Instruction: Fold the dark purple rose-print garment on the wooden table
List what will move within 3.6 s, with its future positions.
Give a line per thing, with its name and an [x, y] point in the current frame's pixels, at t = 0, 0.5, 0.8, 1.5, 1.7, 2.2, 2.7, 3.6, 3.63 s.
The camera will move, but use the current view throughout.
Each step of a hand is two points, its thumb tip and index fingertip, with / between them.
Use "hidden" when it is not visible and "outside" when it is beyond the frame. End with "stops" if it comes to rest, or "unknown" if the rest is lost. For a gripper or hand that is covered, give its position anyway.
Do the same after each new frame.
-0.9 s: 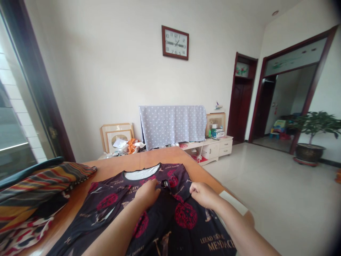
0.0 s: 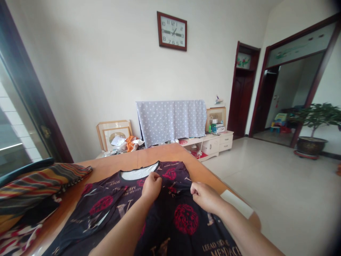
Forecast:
dark purple rose-print shirt: [156, 223] [157, 225] [162, 226] [159, 226] [160, 226] [149, 223] stops
left hand: [162, 183]/[163, 182] [173, 193]/[178, 189] [178, 193]/[179, 183] [166, 192]/[170, 192] [166, 194]/[169, 190] [147, 192]/[151, 189] [107, 203]/[110, 196] [117, 205]/[116, 194] [117, 205]/[116, 194]
right hand: [198, 196]/[194, 195] [188, 190]/[183, 186] [185, 193]/[183, 188] [190, 205]/[185, 206] [188, 202]/[185, 202] [185, 198]/[183, 199] [170, 188]/[168, 182] unknown

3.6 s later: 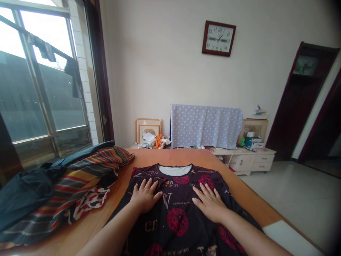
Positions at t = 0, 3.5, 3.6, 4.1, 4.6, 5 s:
dark purple rose-print shirt: [177, 219] [173, 198] [173, 198] [173, 214] [173, 228] [173, 234]
left hand: [163, 192]/[158, 182] [151, 164]/[143, 157] [147, 164]/[142, 158] [124, 189]/[124, 187] [91, 254]/outside outside

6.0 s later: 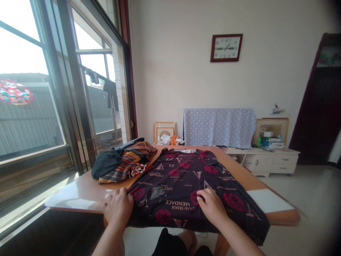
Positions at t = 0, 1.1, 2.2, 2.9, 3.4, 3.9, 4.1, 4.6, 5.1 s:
dark purple rose-print shirt: [184, 185] [176, 184] [172, 184] [176, 180] [179, 180] [185, 183] stops
left hand: [130, 192]/[128, 191] [207, 207]/[208, 207] unknown
right hand: [201, 198]/[197, 197] [259, 207]/[262, 209] [233, 187]/[227, 191] [261, 193]/[259, 194] [268, 205]/[268, 203] [233, 198]/[232, 193] [239, 203]/[238, 197] [231, 197]/[230, 194] [212, 189]/[212, 183]

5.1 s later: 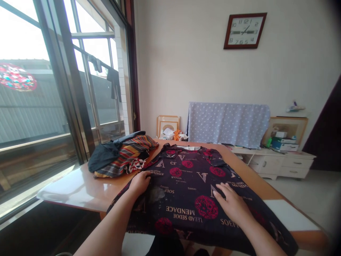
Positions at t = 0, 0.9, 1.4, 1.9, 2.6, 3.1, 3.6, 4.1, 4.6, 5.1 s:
dark purple rose-print shirt: [188, 188] [188, 188] [188, 188] [188, 188] [188, 178] [188, 181] [188, 178] [189, 198] stops
left hand: [150, 178]/[151, 174] [160, 177]/[156, 175] [166, 162]/[163, 162] [167, 150]/[166, 151] [171, 145]/[171, 140] [173, 149]/[170, 145] [170, 147]/[170, 146] [162, 159]/[161, 156] [148, 195]/[148, 190] [146, 185]/[145, 185]
right hand: [217, 195]/[217, 187] [214, 195]/[216, 187] [211, 175]/[211, 171] [210, 155]/[209, 157] [206, 149]/[205, 145] [204, 151]/[205, 150] [208, 150]/[208, 150] [222, 165]/[221, 162] [238, 213]/[233, 197] [242, 213]/[242, 219]

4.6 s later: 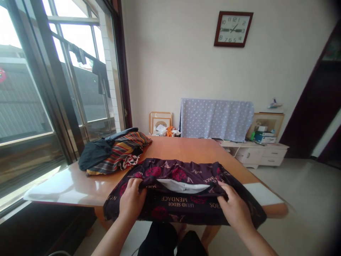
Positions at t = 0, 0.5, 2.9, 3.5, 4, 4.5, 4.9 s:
dark purple rose-print shirt: [182, 191] [183, 189] [182, 182] [187, 171] [186, 170] [186, 168] [187, 167]
left hand: [144, 188]/[143, 183] [141, 178]/[140, 179] [150, 158]/[152, 158] [159, 145]/[158, 142] [158, 152]/[157, 153] [145, 169]/[147, 169] [155, 166]/[157, 165]
right hand: [222, 196]/[219, 183] [226, 195]/[226, 200] [218, 164]/[218, 164] [216, 150]/[216, 147] [210, 158]/[208, 156] [222, 169]/[221, 168] [230, 171]/[229, 167]

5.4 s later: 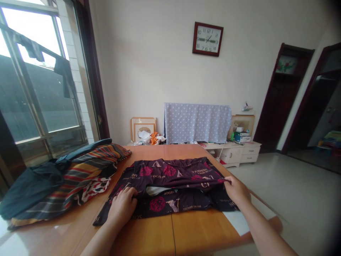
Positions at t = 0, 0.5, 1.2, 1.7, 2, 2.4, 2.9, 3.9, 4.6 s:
left hand: [134, 199]/[137, 196] [140, 203]/[146, 195] [141, 197]/[143, 196] [146, 202]/[139, 215] [138, 197]/[134, 203] [129, 208]/[126, 207] [129, 201]/[124, 205] [134, 178]/[132, 180] [126, 172]/[126, 173]
right hand: [226, 182]/[224, 181] [214, 195]/[209, 191] [214, 192]/[212, 192] [218, 205]/[216, 206] [215, 193]/[214, 196] [213, 199]/[213, 197] [205, 191]/[205, 194] [136, 191]/[133, 186] [141, 176]/[139, 172]

